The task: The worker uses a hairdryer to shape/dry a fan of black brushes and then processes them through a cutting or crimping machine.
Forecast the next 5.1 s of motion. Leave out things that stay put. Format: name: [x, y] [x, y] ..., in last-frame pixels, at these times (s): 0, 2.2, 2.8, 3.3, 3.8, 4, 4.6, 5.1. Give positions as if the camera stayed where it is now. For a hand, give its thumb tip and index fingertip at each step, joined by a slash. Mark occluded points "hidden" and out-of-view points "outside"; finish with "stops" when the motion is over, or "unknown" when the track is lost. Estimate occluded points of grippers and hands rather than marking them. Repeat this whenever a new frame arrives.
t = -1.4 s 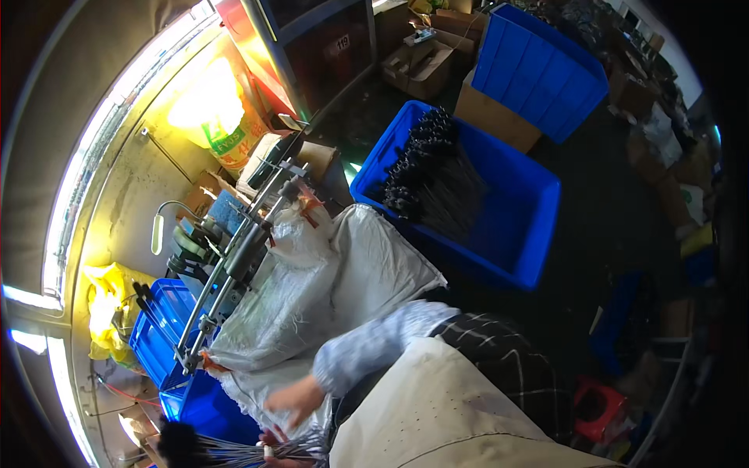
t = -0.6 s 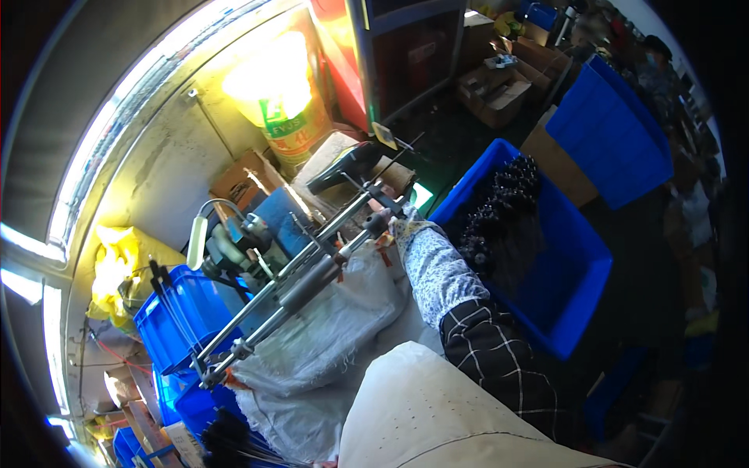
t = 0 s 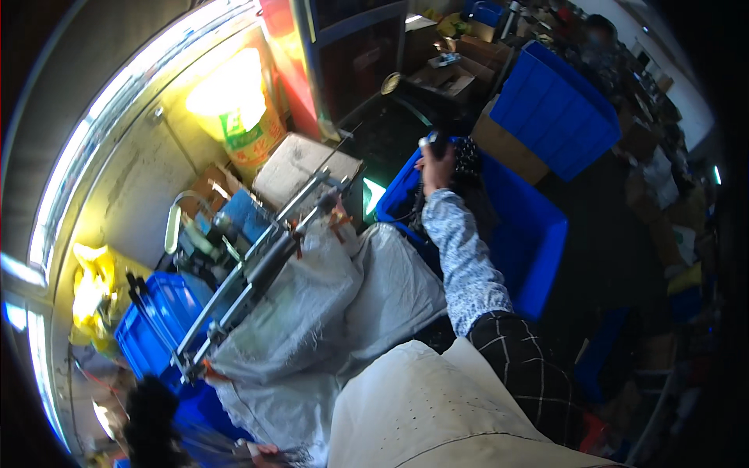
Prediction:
black hairdryer: [424, 110] [279, 361] [261, 333] [253, 355] [294, 295] [274, 311] [253, 353] [251, 365]
large bundle of black wire brushes: [181, 435] [243, 455] [249, 461] [248, 455] [238, 441] [240, 437] [264, 429] [250, 424]
left hand: [240, 438]/[254, 442] outside/[289, 461] outside/[297, 466] outside [313, 454]/[289, 447] [310, 446]/[292, 445] [342, 430]/[319, 427] [328, 436]/[291, 440]
right hand: [423, 143]/[436, 141] [358, 269]/[346, 216] [353, 261]/[342, 229] [349, 269]/[337, 234] [374, 225]/[364, 182] [361, 255]/[354, 194] [332, 282]/[328, 212] [343, 282]/[329, 231]

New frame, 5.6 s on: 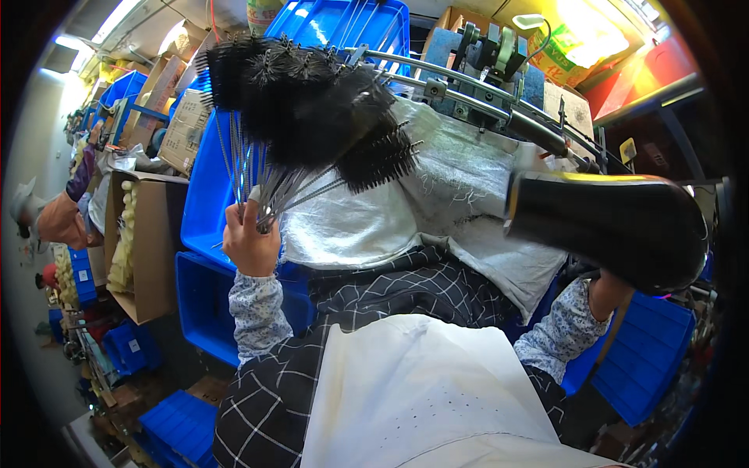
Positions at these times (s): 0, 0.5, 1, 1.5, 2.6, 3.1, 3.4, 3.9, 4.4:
black hairdryer: [620, 228] [621, 229] [622, 205] [629, 202] [638, 190] [630, 175] [621, 177] [614, 170] [611, 192]
large bundle of black wire brushes: [298, 129] [301, 116] [328, 141] [340, 155] [345, 154] [316, 148] [331, 159] [325, 161] [346, 168]
left hand: [267, 219]/[253, 191] [251, 198]/[250, 167] [240, 186]/[252, 175] [258, 186]/[255, 183] [287, 210]/[276, 174] [314, 254]/[333, 222] [338, 270]/[348, 222] [345, 276]/[348, 216] [344, 284]/[342, 220]
right hand: [624, 230]/[653, 215] [613, 242]/[649, 228] [613, 223]/[646, 208] [619, 228]/[645, 212] [622, 232]/[636, 214] [616, 219]/[640, 196] [610, 211]/[642, 196] [597, 215]/[632, 191] [598, 217]/[638, 199]

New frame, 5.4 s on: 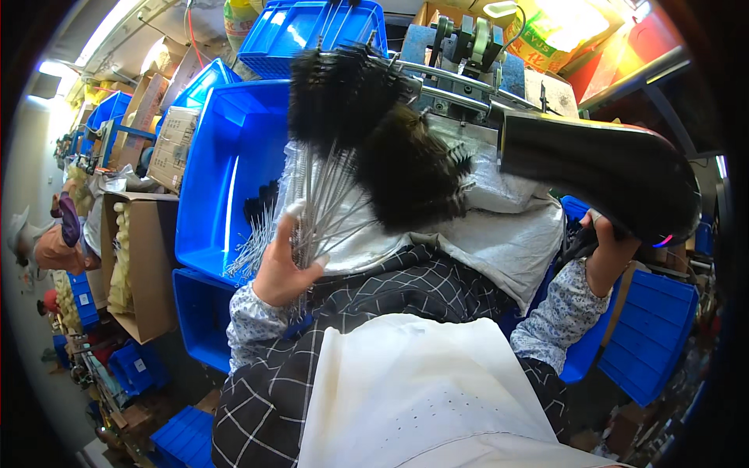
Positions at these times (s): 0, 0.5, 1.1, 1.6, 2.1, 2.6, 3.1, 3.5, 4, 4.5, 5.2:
black hairdryer: [611, 173] [613, 173] [611, 162] [605, 161] [590, 165] [620, 174] [612, 151] [598, 157] [593, 147] [587, 148] [579, 156]
large bundle of black wire brushes: [351, 170] [324, 181] [338, 165] [322, 179] [306, 173] [312, 151] [290, 139] [273, 163] [299, 175] [284, 176] [281, 168]
left hand: [322, 261]/[302, 210] [336, 285]/[336, 256] [314, 259]/[309, 223] [292, 244]/[299, 230] [293, 231]/[292, 209] [263, 225]/[278, 203] [284, 235]/[261, 192] [301, 265]/[288, 213] [280, 294]/[323, 228] [278, 297]/[310, 228] [347, 205]/[337, 172]
right hand: [600, 211]/[624, 183] [602, 214]/[623, 185] [599, 205]/[618, 181] [589, 206]/[605, 187] [584, 200]/[603, 177] [612, 211]/[635, 187] [597, 202]/[614, 180] [589, 197]/[601, 174] [586, 191]/[593, 176] [582, 199]/[600, 176] [574, 201]/[593, 182]

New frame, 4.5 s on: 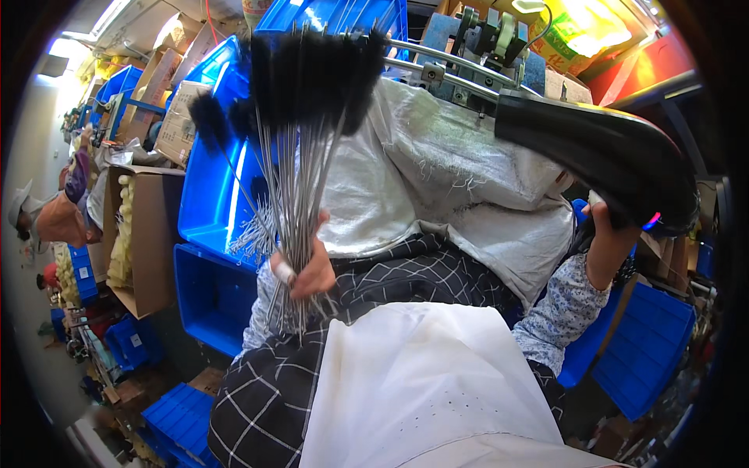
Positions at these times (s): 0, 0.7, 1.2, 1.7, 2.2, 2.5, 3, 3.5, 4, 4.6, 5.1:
black hairdryer: [606, 154] [597, 161] [588, 169] [601, 189] [602, 190] [610, 193] [620, 202] [615, 195] [670, 218] [690, 227] [689, 250]
large bundle of black wire brushes: [298, 152] [295, 144] [325, 160] stops
left hand: [283, 276]/[322, 206] [360, 186]/[352, 153] [395, 166]/[390, 159] [401, 171]/[402, 167] [398, 213]/[409, 198] [343, 118]/[352, 106] [347, 106]/[358, 105] [240, 118]/[240, 102] [247, 203]/[243, 206] [273, 229]/[273, 238] [268, 237]/[264, 243]
right hand: [597, 204]/[616, 184] [588, 205]/[609, 189] [577, 205]/[594, 188] [590, 214]/[611, 201] [591, 212]/[620, 197] [599, 218]/[622, 203] [602, 228]/[626, 213] [599, 226]/[616, 212] [641, 238]/[646, 230] [657, 252]/[657, 254] [654, 257]/[652, 260]

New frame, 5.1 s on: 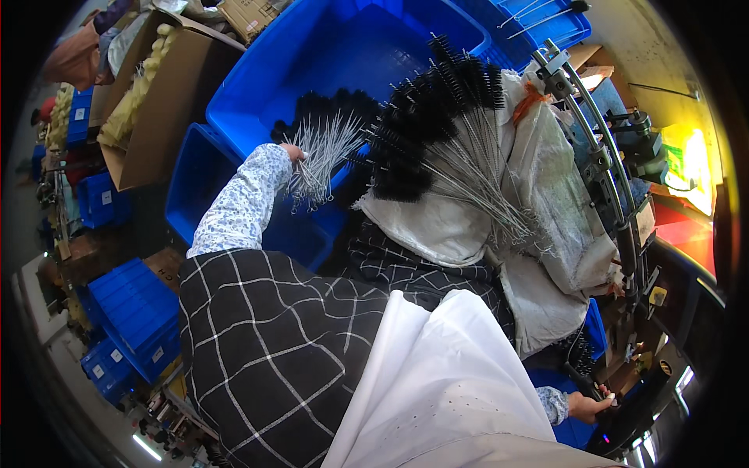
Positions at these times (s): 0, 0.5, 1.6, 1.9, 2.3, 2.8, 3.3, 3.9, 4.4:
black hairdryer: [634, 409] [621, 411] [615, 419] [615, 419] [612, 418] [613, 420] [619, 413] stops
small bundle of black wire brushes: hidden hidden [348, 113] [341, 118] [343, 128] [342, 130] [312, 95] [233, 81] [249, 67]
left hand: [308, 159]/[299, 161] [294, 150]/[291, 150] [331, 156]/[326, 132] [341, 152]/[330, 145] [340, 148]/[338, 156] [343, 156]/[333, 129] [293, 130]/[298, 112] [192, 130]/[199, 147] [210, 55]/[231, 80]

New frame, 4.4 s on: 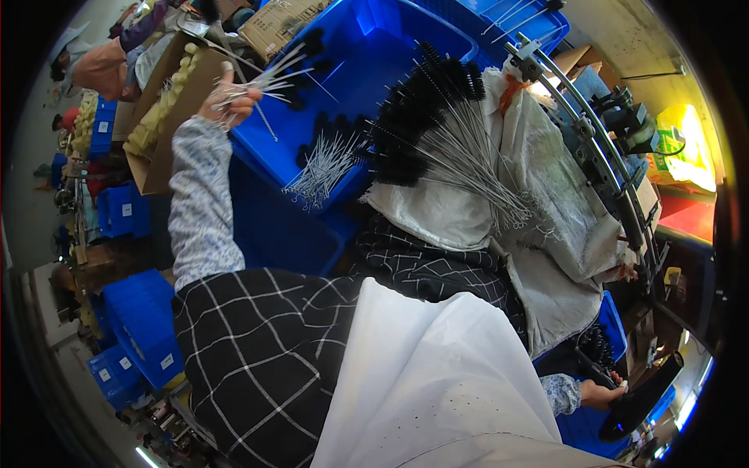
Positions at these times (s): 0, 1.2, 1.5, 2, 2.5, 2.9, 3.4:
black hairdryer: [641, 398] [629, 435] [633, 442] [628, 454] [620, 448] [615, 443] [635, 352]
small bundle of black wire brushes: [267, 80] [347, 74] [354, 74] [356, 69] [351, 51] [354, 72] [330, 23]
left hand: [234, 68]/[252, 89] [323, 100]/[320, 91] [337, 112]/[326, 103] [335, 99]/[328, 94] [335, 48]/[335, 49] [345, 76]/[343, 73] [304, 110]/[298, 101]
right hand: [626, 385]/[622, 380] [623, 413]/[618, 409] [620, 428]/[617, 424] [619, 433]/[615, 429] [611, 422]/[608, 418] [602, 426]/[600, 422] [615, 375]/[618, 370]

